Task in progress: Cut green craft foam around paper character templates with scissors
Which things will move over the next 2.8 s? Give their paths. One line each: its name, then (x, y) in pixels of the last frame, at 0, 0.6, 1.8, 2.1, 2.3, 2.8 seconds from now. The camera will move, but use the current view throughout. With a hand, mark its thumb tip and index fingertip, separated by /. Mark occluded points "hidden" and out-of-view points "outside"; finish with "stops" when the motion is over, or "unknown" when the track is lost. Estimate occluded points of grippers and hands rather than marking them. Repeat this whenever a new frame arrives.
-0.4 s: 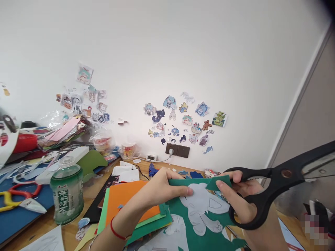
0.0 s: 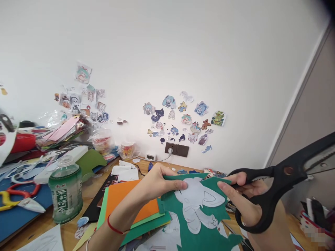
large black scissors: (288, 171) (234, 170) (258, 177) (257, 177) (252, 182) (236, 169)
green foam sheet with white paper character template: (198, 208) (184, 202) (192, 231) (190, 229) (187, 229) (179, 231)
left hand: (191, 185)/(186, 193) (178, 178)/(174, 183) (194, 218)/(191, 214) (192, 215)/(187, 211) (191, 218)/(185, 213) (184, 219)/(178, 221)
right hand: (215, 183)/(234, 186) (217, 180)/(226, 183) (211, 215)/(222, 207) (208, 209)/(221, 205) (205, 211)/(217, 206) (200, 200)/(211, 198)

